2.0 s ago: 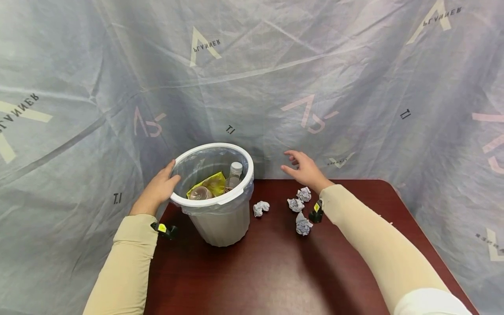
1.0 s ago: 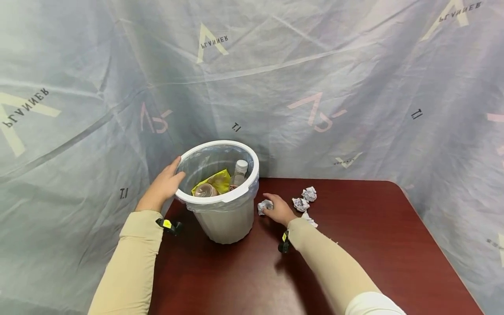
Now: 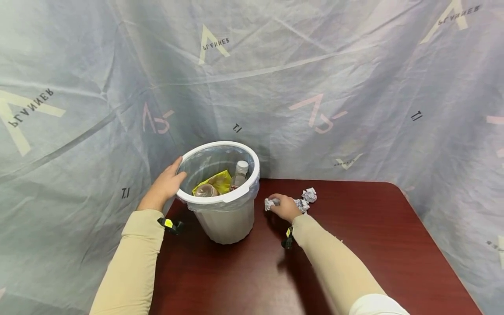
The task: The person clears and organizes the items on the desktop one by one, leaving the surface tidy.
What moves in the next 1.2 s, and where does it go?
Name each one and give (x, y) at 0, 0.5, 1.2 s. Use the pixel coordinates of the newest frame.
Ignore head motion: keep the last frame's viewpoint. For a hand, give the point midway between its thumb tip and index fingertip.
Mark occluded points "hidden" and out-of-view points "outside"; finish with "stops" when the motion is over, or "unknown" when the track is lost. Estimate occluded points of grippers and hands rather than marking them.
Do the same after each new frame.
crumpled paper ball: (272, 204) (280, 176) (270, 141)
right hand: (271, 203) (279, 175) (268, 139)

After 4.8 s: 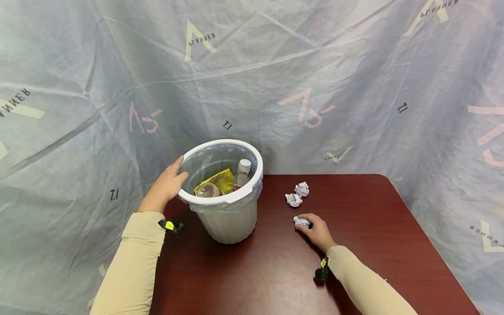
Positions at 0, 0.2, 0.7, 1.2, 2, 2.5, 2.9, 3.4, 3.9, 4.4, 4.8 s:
crumpled paper ball: (302, 222) (303, 220) (313, 190) (316, 167) (289, 143) (254, 142) hidden hidden hidden hidden hidden
right hand: (298, 222) (299, 221) (310, 189) (312, 165) (286, 142) (251, 142) (254, 139) (283, 143) (294, 167) (293, 190) (291, 200)

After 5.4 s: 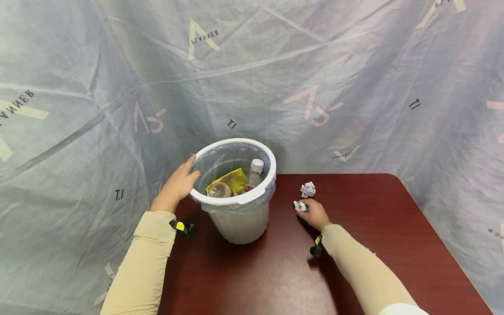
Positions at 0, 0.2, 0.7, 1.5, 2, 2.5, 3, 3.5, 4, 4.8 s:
crumpled paper ball: (301, 207) (302, 202) (302, 168) (269, 138) (249, 144) (246, 193) stops
right hand: (300, 208) (301, 204) (300, 169) (265, 140) (244, 145) (253, 136) (289, 127) (304, 156) (307, 181) (303, 183)

